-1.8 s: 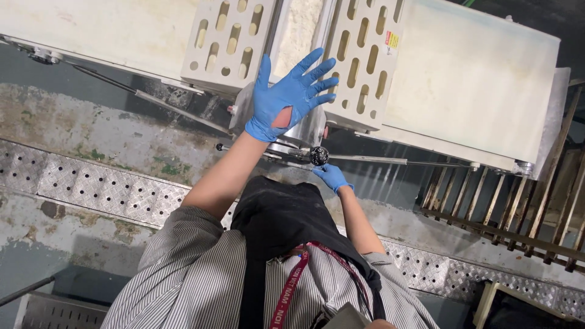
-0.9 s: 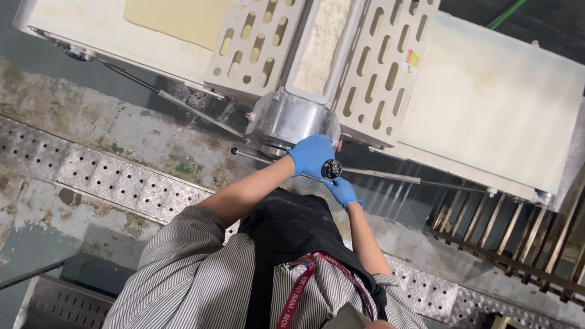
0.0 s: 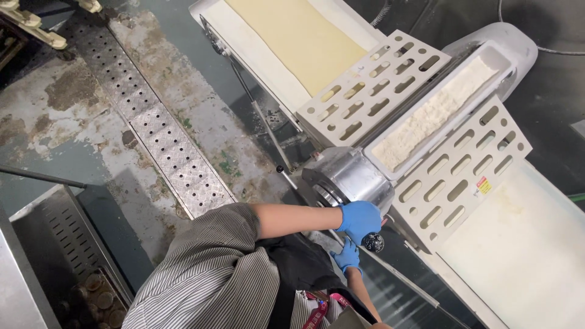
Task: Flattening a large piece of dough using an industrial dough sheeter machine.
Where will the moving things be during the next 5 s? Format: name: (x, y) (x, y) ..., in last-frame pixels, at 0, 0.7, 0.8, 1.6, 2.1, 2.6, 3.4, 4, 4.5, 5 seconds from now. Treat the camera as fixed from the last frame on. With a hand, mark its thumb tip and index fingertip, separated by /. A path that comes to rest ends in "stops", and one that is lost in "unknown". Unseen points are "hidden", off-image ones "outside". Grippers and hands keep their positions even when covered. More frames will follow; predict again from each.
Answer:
adjustment handle with large black knob: (373, 242) (364, 244) (362, 244) (352, 242) (352, 242) (353, 243) (351, 241) (357, 247) (362, 248) (362, 249)
left hand: (362, 238)/(362, 229) (358, 236)/(357, 230) (360, 236)/(358, 229) (369, 239)/(364, 230) stops
right hand: (329, 251)/(347, 234) (329, 249)/(341, 239) (329, 248)/(339, 246) (330, 247)/(340, 238) (331, 247)/(340, 239) (331, 247)/(340, 241) (332, 248)/(338, 242) (341, 248)/(349, 242) stops

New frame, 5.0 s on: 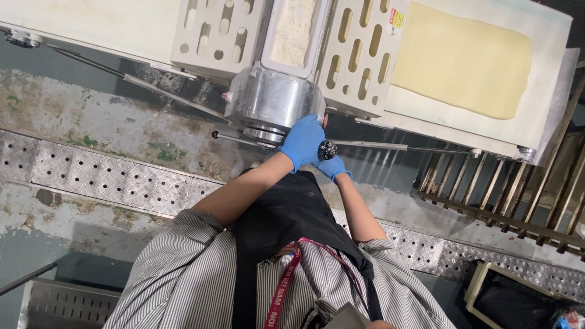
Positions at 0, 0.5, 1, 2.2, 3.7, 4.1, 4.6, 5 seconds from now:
left hand: (322, 144)/(314, 141) (320, 145)/(314, 141) (319, 145)/(314, 142) (327, 141)/(314, 140) (326, 148)/(320, 141) (324, 143)/(317, 135) (307, 154)/(315, 131) (329, 146)/(338, 130)
right hand: (310, 161)/(315, 155) (311, 161)/(316, 156) (313, 159)/(317, 156) (314, 158)/(318, 159) (322, 155)/(322, 149) (326, 136)/(324, 131) (285, 52)/(279, 45) (308, 36)/(305, 28)

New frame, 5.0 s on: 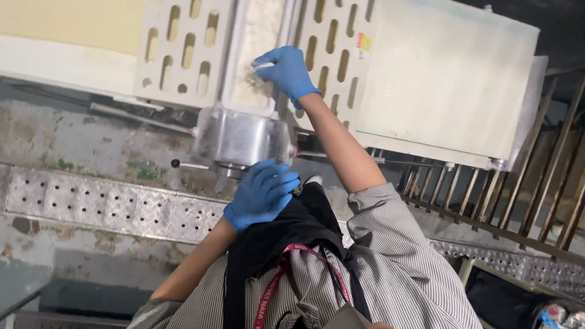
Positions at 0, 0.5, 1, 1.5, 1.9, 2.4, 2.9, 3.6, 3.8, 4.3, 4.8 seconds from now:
metal control lever with black ball ends: (224, 170) (224, 170) (224, 170) (259, 177) (271, 173) (270, 174) (264, 178) stops
left hand: (290, 193)/(297, 178) (405, 146)/(402, 136) (390, 150)/(377, 146) (328, 177)/(321, 180) (296, 205)/(299, 204) (300, 162)/(302, 171) (287, 172)/(292, 175) (286, 224)/(291, 224) (281, 218)/(283, 219) (317, 184)/(316, 185) (404, 122)/(409, 121)
right hand: (268, 70)/(264, 62) (509, 118)/(505, 112) (506, 85)/(506, 82) (500, 71)/(500, 62) (461, 80)/(486, 64) (498, 77)/(521, 78) (390, 28)/(399, 15) (402, 23)/(401, 13) (454, 70)/(466, 65) (416, 54)/(430, 31) (514, 69)/(526, 63)

